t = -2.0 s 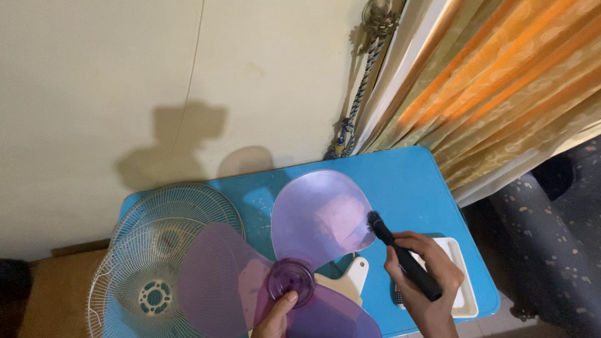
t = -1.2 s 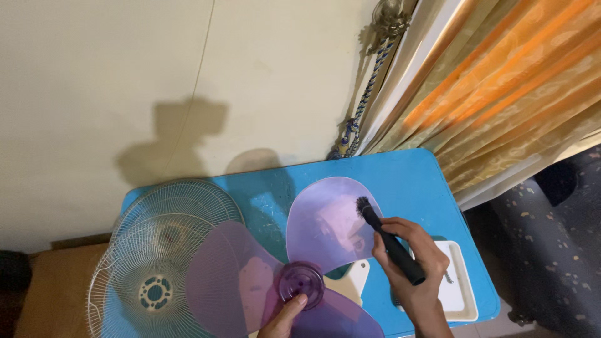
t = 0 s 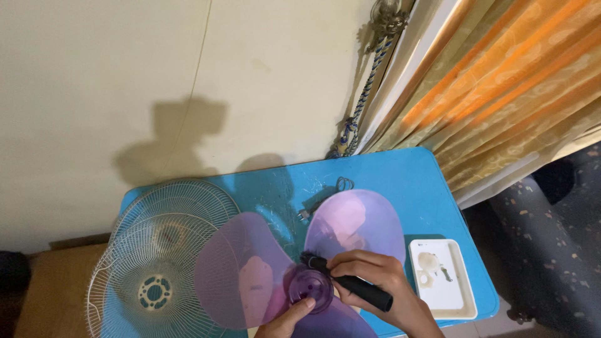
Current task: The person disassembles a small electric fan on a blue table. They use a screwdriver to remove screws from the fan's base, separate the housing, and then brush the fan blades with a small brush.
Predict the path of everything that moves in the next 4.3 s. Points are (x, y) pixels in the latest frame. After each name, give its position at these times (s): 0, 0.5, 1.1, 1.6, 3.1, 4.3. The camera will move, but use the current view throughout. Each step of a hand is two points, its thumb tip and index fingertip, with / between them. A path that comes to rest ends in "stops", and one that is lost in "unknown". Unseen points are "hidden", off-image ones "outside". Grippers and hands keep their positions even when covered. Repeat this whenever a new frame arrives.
purple three-blade fan propeller: (309, 288) (300, 282) (309, 288) (314, 292) (289, 278) (292, 276)
small black brush: (347, 281) (360, 293) (358, 289) (370, 254) (402, 257) (407, 261)
left hand: (309, 302)/(304, 271) (301, 296)/(297, 269) (309, 302)/(306, 273) (313, 307)/(308, 274) (290, 292)/(292, 262) (297, 288)/(293, 260)
right hand: (335, 288)/(335, 273) (349, 306)/(348, 288) (347, 297)/(346, 282) (355, 256)/(362, 242) (386, 252)/(397, 242) (388, 255)/(401, 244)

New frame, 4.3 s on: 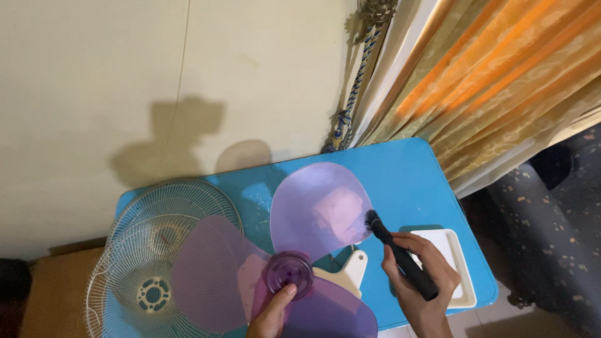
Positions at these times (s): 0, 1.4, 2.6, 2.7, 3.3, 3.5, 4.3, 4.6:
purple three-blade fan propeller: (289, 274) (293, 275) (288, 272) (288, 272) (290, 278) (292, 282) (308, 290) (306, 289)
small black brush: (402, 255) (352, 287) (346, 289) (346, 289) (407, 250) (408, 245) (364, 256) (343, 292)
left hand: (294, 286)/(290, 259) (297, 288)/(292, 262) (292, 286)/(289, 261) (293, 285)/(288, 260) (295, 292)/(290, 261) (296, 297)/(293, 264) (310, 305)/(305, 275) (307, 305)/(300, 271)
right hand: (383, 250)/(395, 238) (340, 283)/(346, 271) (331, 288)/(336, 274) (333, 286)/(338, 273) (389, 245)/(401, 235) (390, 237)/(402, 228) (345, 251)/(356, 238) (332, 293)/(330, 280)

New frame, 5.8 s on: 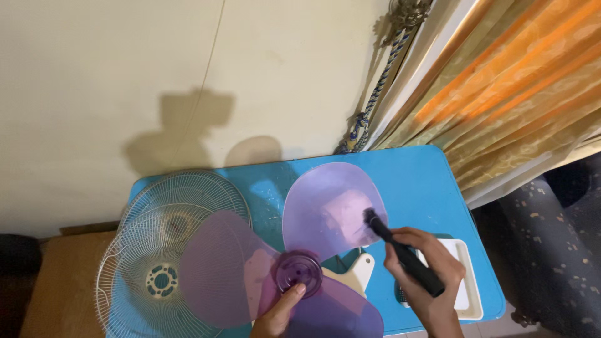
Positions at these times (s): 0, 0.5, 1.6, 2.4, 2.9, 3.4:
purple three-blade fan propeller: (299, 272) (295, 270) (303, 278) (309, 281) (311, 282) (315, 286)
small black brush: (404, 253) (384, 267) (409, 236) (413, 232) (372, 256) (405, 230)
left hand: (301, 288)/(296, 256) (300, 285)/(295, 256) (307, 291)/(301, 257) (314, 296)/(313, 261) (314, 296)/(308, 259) (320, 300)/(319, 267)
right hand: (382, 251)/(393, 237) (367, 266)/(376, 252) (388, 231)/(402, 219) (393, 226)/(406, 214) (358, 257)/(363, 241) (384, 226)/(398, 214)

